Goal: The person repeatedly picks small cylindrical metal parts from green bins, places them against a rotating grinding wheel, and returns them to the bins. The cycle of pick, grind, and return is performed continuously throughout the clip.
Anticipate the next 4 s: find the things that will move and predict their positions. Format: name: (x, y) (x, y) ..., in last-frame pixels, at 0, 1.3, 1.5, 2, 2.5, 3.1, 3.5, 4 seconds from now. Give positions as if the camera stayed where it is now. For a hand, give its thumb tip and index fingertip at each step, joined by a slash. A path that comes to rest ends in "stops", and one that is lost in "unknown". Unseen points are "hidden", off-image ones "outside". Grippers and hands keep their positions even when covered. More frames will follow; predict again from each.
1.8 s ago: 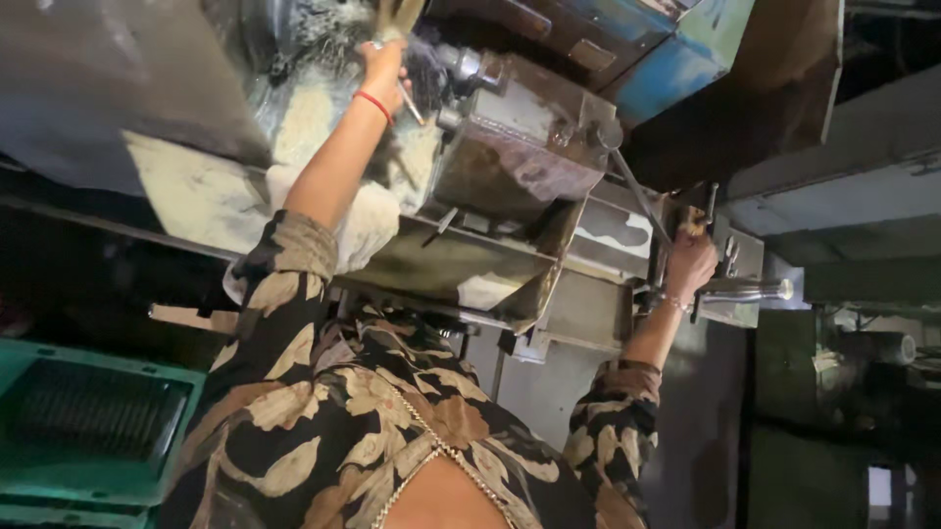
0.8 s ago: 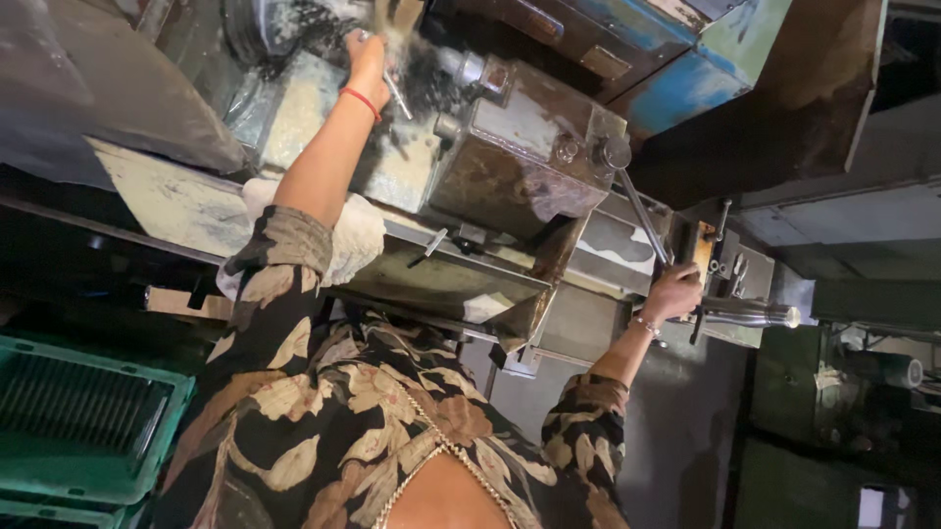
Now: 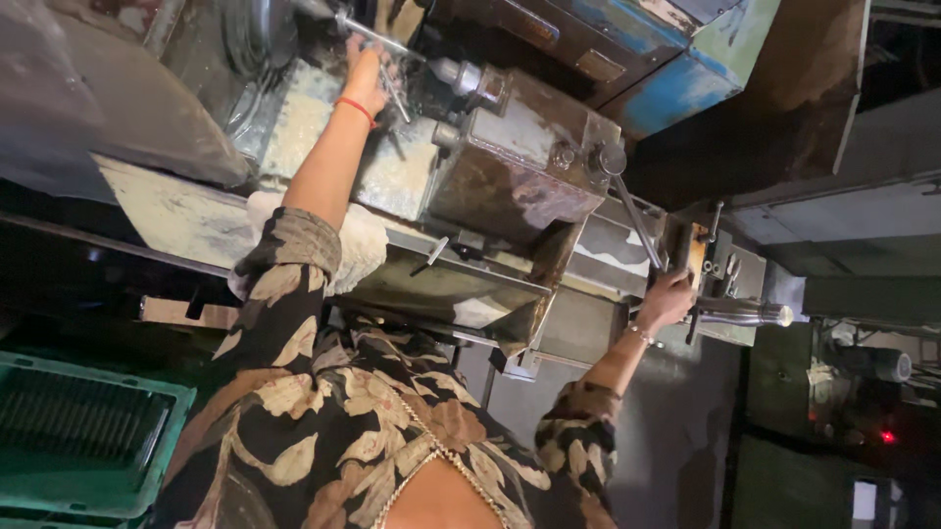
steel rod: (388, 85) (393, 49) (386, 47) (385, 45) (382, 42) (377, 39) (377, 40) (388, 37)
metal ring clamp with screw: (343, 21) (337, 25) (329, 26) (328, 29) (323, 28) (321, 28) (321, 27) hidden
left hand: (384, 26)/(373, 13) (394, 20)/(359, 0) (383, 16)/(343, 0) (380, 14)/outside (375, 4)/outside stops
right hand: (686, 263)/(676, 273) (702, 254)/(687, 266) (701, 254)/(683, 268) (679, 274)/(669, 280) (660, 278)/(662, 288) (660, 275)/(661, 286) (659, 268)/(664, 279) (536, 363)/(530, 373)

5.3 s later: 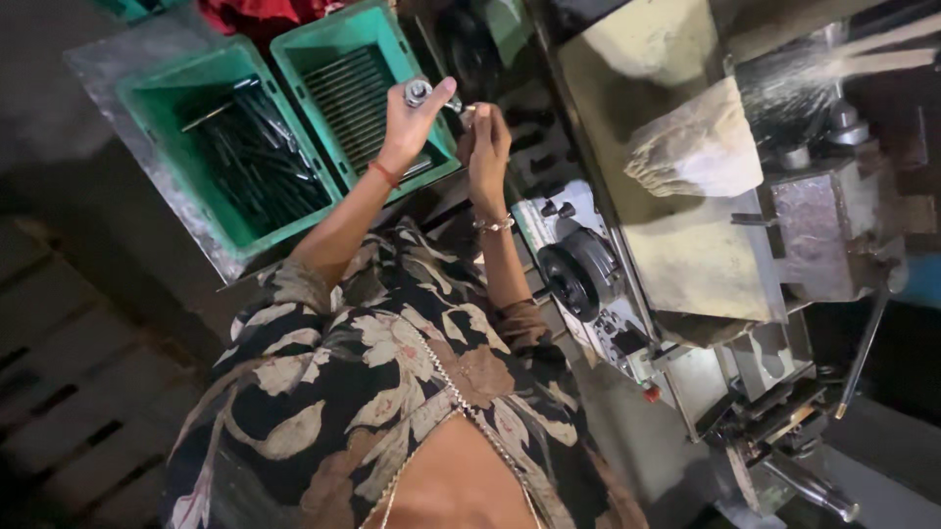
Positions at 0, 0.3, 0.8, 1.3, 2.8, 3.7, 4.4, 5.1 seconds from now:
steel rod: (416, 96) (406, 128) (388, 93) (402, 169) (398, 175) stops
steel rod: hidden hidden hidden hidden (291, 176) (475, 158) (446, 182) (504, 170)
metal ring clamp with screw: (428, 96) (419, 127) (405, 92) (527, 123) (505, 186) (496, 157) (496, 156) (515, 172)
left hand: (452, 83)/(429, 110) (452, 122)/(408, 125) (428, 74)/(414, 103) (409, 151)/(405, 141) (297, 182)/(291, 176) (488, 165)/(500, 135) (509, 162)/(498, 155) (533, 191)/(528, 176)
right hand: (480, 105)/(463, 120) (458, 112)/(442, 119) (441, 100)/(437, 90) (549, 150)/(545, 140) (526, 205)/(523, 196) (522, 187)/(522, 175) (519, 185)/(516, 190) (527, 212)/(533, 201)

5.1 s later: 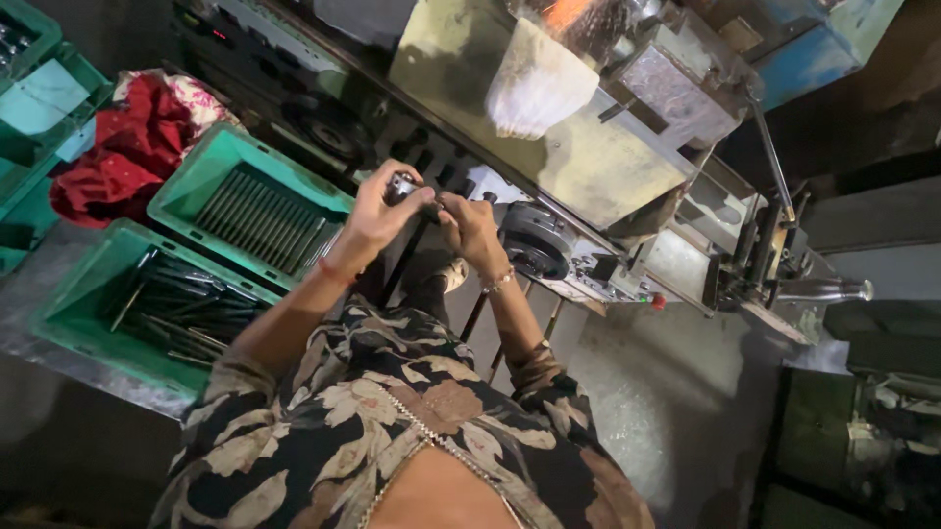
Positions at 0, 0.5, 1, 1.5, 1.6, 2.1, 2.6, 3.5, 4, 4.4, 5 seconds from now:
steel rod: (397, 191) (438, 201) (453, 198) (432, 200) (421, 216) (467, 172) (547, 101) (556, 41) (554, 34) (561, 34) (574, 5)
metal ring clamp with screw: (409, 188) (451, 198) (471, 196) (454, 188) (451, 175) (496, 128) (587, 61) hidden hidden outside outside
left hand: (430, 193)/(420, 185) (470, 206)/(460, 196) (485, 201)/(476, 199) (458, 183)/(455, 188) (446, 164)/(446, 174) (507, 136)/(500, 139) (599, 79)/(593, 83) outside outside outside outside
right hand: (441, 214)/(441, 203) (477, 230)/(475, 229) (483, 241)/(485, 247) (463, 227)/(474, 241) (452, 259)/(460, 266) (487, 337)/(482, 324) (564, 288)/(562, 286) (784, 207)/(776, 230) (780, 215)/(763, 236) (794, 211)/(775, 229) (801, 210)/(780, 230)

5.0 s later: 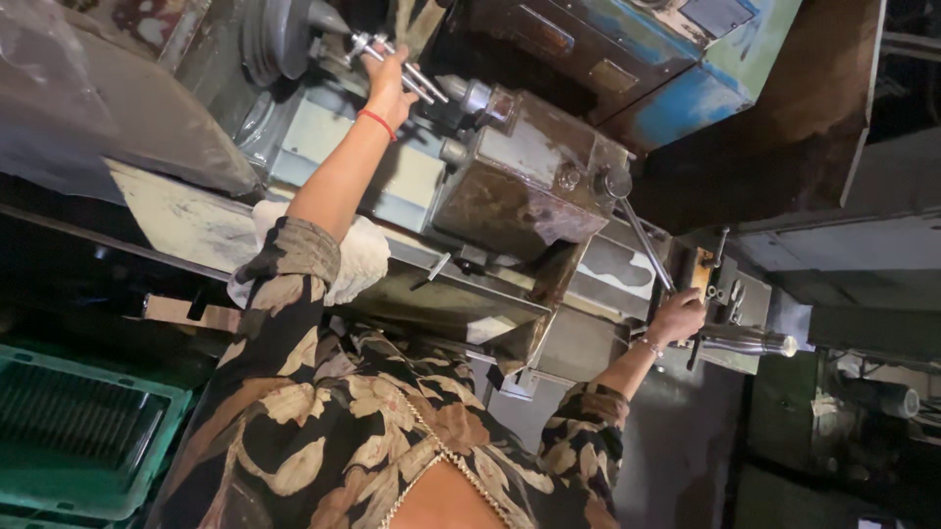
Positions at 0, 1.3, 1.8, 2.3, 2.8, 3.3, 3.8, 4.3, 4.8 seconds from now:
steel rod: (397, 72) (380, 57) (310, 163) (144, 314) (39, 402) (0, 439) (101, 417) (137, 420) (152, 434)
steel rod: (413, 72) (398, 54) (395, 70) (395, 70) hidden hidden hidden hidden hidden
metal ring clamp with screw: (382, 43) (353, 19) (352, 48) hidden hidden hidden hidden hidden hidden
metal ring clamp with screw: (360, 44) (332, 17) (301, 152) (149, 297) (59, 387) (19, 422) (21, 381) (273, 395) (306, 431)
long metal lever with round hub: (644, 240) (651, 260) stops
left hand: (409, 36)/(387, 29) outside/(361, 7) (355, 176)/(330, 185) (179, 301)/(163, 303) (71, 354)/(75, 379) (37, 382)/(39, 413) (126, 380)/(133, 392) (140, 396)/(142, 398) (91, 475)/(96, 479)
right hand: (704, 280)/(688, 295) (598, 360)/(591, 364) (522, 381)/(515, 388) (360, 299)/(365, 294) (103, 357)/(110, 372) (52, 405)/(53, 398) (73, 386)/(74, 366) (302, 411)/(307, 396) (332, 445)/(335, 431)

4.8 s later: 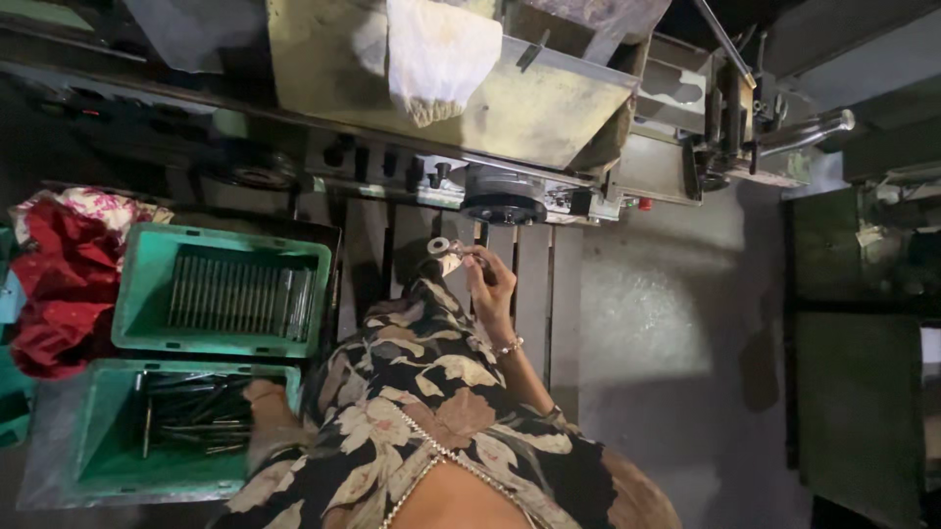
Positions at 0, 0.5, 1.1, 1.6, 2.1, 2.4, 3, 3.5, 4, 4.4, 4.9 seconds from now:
steel rod: hidden hidden (245, 197) (470, 162) (504, 200) (485, 119) (480, 91) (483, 60) (502, 44) outside outside
metal ring clamp with screw: (445, 248) (437, 243) (441, 209) (488, 153) (505, 179) (491, 121) (485, 97) (493, 58) (510, 47) outside hidden
long metal lever with round hub: (722, 37) (722, 37) (722, 37) (722, 37) (722, 37) (722, 37) (722, 37) (722, 37) (722, 37) (722, 37) (689, 39)
left hand: (251, 368)/(255, 373) (223, 370)/(219, 376) (239, 229)/(232, 216) (480, 168)/(477, 134) (508, 187)/(513, 160) (515, 127)/(504, 121) (514, 93)/(502, 88) (505, 70)/(499, 72) (534, 55)/(525, 55) outside outside
right hand: (469, 259)/(467, 250) (458, 254)/(456, 245) (465, 222)/(463, 215) (521, 167)/(513, 158) (531, 159)/(520, 183) (534, 139)/(525, 153) (516, 118)/(519, 115) (512, 111)/(513, 120) (536, 99)/(559, 111) (688, 17)/(693, 50) (738, 56)/(734, 79)

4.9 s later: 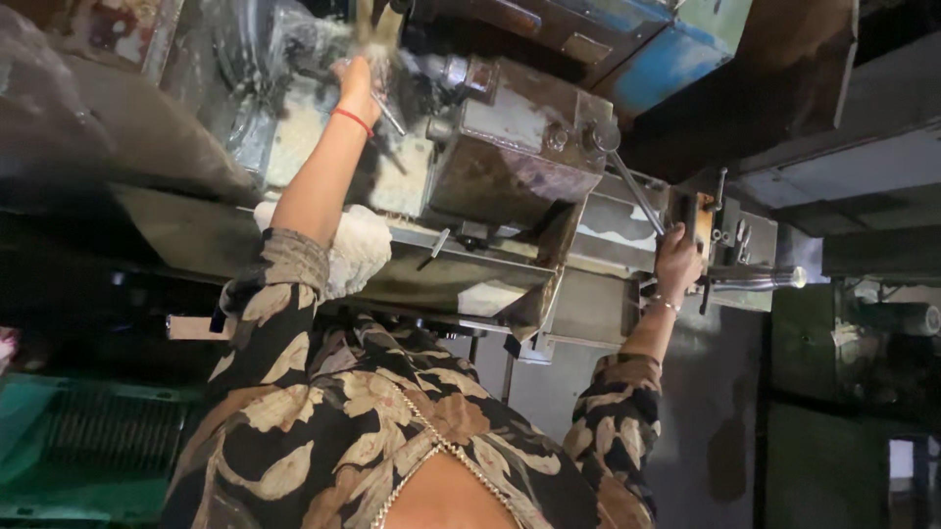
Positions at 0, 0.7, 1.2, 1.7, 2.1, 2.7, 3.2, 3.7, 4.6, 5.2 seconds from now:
steel rod: hidden hidden hidden hidden (369, 47) (385, 50) (361, 60) (355, 54) (357, 42) (246, 189)
steel rod: (382, 107) (386, 111) (381, 107) (383, 104) (384, 88) (402, 56) (376, 59) (372, 48) (373, 45) (366, 43)
metal ring clamp with screw: hidden hidden hidden hidden (329, 30) (349, 14) (321, 41) (311, 42) (310, 17) (262, 185)
metal ring clamp with screw: hidden hidden hidden hidden hidden (374, 19) (339, 36) (336, 32) (330, 33) (324, 34)
long metal lever with round hub: (634, 191) (634, 191) (635, 191) (635, 190) (632, 196) (638, 194) (641, 194) (638, 193) (648, 204) (648, 204)
left hand: (369, 31)/(362, 33) (373, 43)/(367, 43) (372, 40)/(362, 36) (375, 40)/(367, 37) (379, 46)/(355, 15) (395, 22)/(376, 9) (373, 35)/(341, 21) (355, 19)/(313, 16) outside (280, 196)/(260, 179)
right hand: (682, 215)/(680, 230) (686, 219)/(682, 237) (686, 220)/(681, 237) (685, 220)/(681, 239) (678, 227)/(671, 248) (693, 215)/(688, 233) (696, 214)/(690, 233) (685, 220)/(682, 232) (601, 324)/(588, 326) (539, 355)/(526, 351)

